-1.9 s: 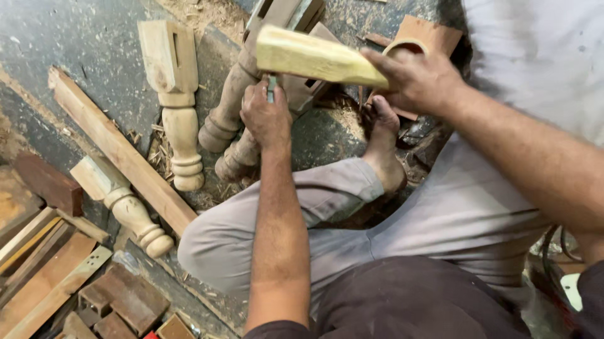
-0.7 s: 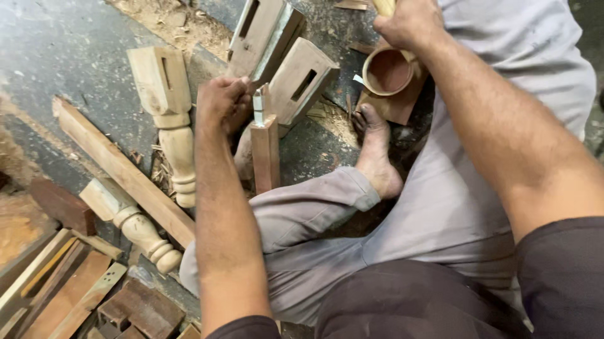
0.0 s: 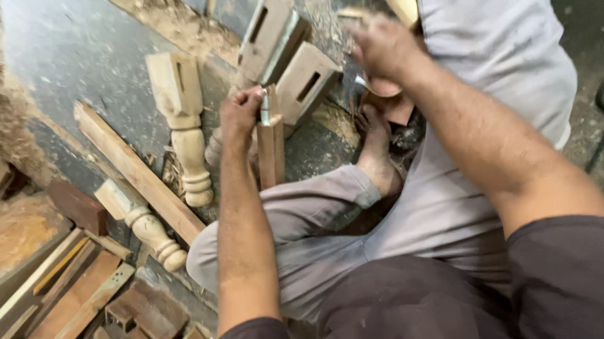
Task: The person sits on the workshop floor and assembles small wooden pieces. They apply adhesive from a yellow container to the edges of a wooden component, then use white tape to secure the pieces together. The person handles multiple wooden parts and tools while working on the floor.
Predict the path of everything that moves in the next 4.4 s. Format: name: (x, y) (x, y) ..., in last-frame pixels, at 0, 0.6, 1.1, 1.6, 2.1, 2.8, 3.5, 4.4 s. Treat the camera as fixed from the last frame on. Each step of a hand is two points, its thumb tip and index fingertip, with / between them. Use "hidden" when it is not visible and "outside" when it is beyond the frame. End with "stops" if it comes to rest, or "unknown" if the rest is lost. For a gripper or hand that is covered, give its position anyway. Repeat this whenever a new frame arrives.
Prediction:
roll of white masking tape: (382, 88) (384, 63) (383, 59) (380, 74) (297, 121) (277, 107) (281, 97) hidden
wooden rail with tenon: (271, 151) (273, 148) (273, 148) (278, 149) (271, 93) (280, 146) (285, 141) (274, 91)
left hand: (260, 91)/(262, 88) (259, 99)/(261, 86) (261, 102)/(262, 89) (270, 101)/(267, 96) (305, 105)/(290, 78) (254, 88)/(239, 84) (267, 84)/(254, 81) (278, 79)/(267, 87)
right hand: (354, 49)/(347, 28) (373, 99)/(363, 76) (371, 82)/(367, 65) (398, 91)/(401, 82) (350, 118)/(345, 108) (295, 93)/(309, 91) (292, 87)/(316, 75) (284, 88)/(293, 85)

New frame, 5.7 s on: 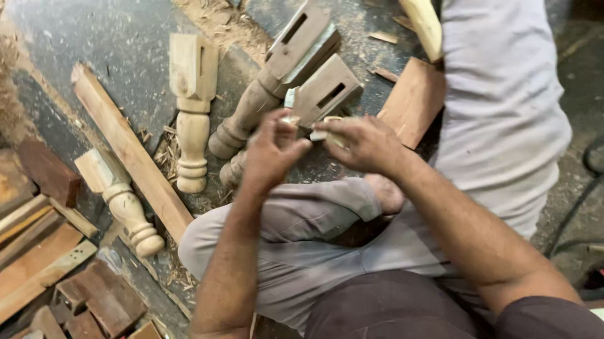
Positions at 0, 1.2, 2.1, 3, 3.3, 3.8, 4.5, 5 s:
roll of white masking tape: (334, 131) (320, 111) (295, 47) (271, 53) (285, 53) (307, 53) (338, 54) (362, 68)
wooden rail with tenon: (291, 99) (291, 99) (285, 161) (290, 152) (287, 98) (287, 123) (286, 158) (282, 156)
left hand: (300, 148)/(285, 121) (295, 127)/(291, 133) (288, 124)/(281, 125) (278, 117)/(277, 103) (293, 101)/(285, 93) (292, 107)/(285, 98) (303, 100)/(290, 81) (286, 97)/(294, 100)
right hand: (327, 145)/(317, 126) (326, 120)/(318, 104) (301, 92)/(307, 83) (297, 86)/(297, 79) (295, 95)/(293, 85) (296, 93)/(299, 82) (345, 36)/(343, 22) (365, 46)/(362, 34)

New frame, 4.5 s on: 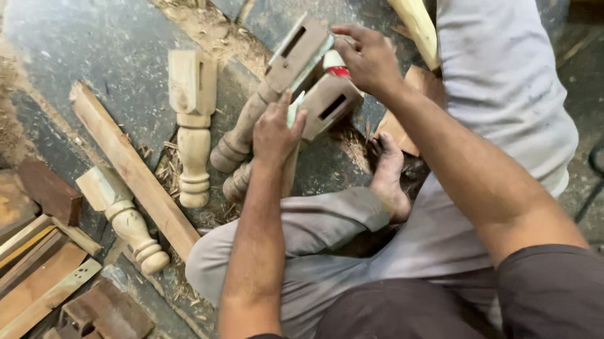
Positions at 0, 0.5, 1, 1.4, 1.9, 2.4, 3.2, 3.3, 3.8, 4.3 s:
roll of white masking tape: (336, 65) (360, 78) (357, 71) (353, 67) (351, 69) (346, 75) (341, 77) (343, 75) (338, 82) (298, 132)
wooden rail with tenon: (289, 169) (284, 168) (288, 171) (283, 167) (283, 167) (283, 167) (279, 168) (281, 166) (288, 166) (291, 117)
left hand: (303, 112)/(290, 93) (287, 109)/(294, 111) (289, 105)/(279, 110) (273, 111)/(260, 117) (263, 137)/(264, 137) (263, 133)/(258, 136) (283, 134)/(255, 129) (283, 131)/(255, 128) (294, 118)/(269, 108) (311, 152)/(296, 135)
right hand: (342, 48)/(339, 34) (362, 57)/(359, 45) (360, 51)/(358, 35) (355, 49)/(355, 26) (354, 52)/(353, 31) (345, 58)/(348, 30) (341, 58)/(343, 35) (343, 55)/(342, 34) (357, 84)/(337, 43) (321, 127)/(317, 116)

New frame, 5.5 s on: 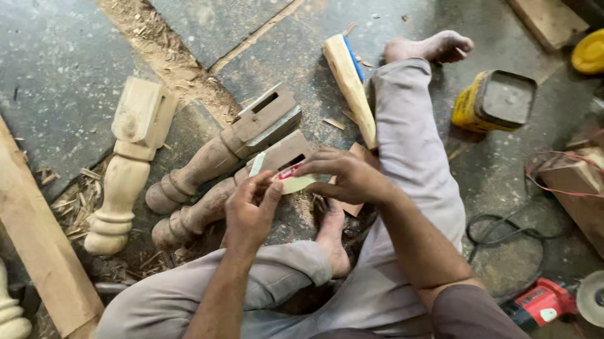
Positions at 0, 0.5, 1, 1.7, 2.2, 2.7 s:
roll of white masking tape: (295, 178) (293, 180) (274, 152) hidden hidden hidden
wooden rail with tenon: (257, 168) (257, 168) (220, 241) (257, 172) (255, 168) (251, 170)
left hand: (280, 185)/(270, 172) (270, 184)/(269, 186) (257, 181)/(252, 186) (256, 178)/(252, 181) stops
right hand: (313, 189)/(301, 173) (305, 203)/(295, 182) (265, 165)/(287, 150) (267, 158)/(274, 148) (274, 158)/(281, 137) (261, 163)/(267, 146)

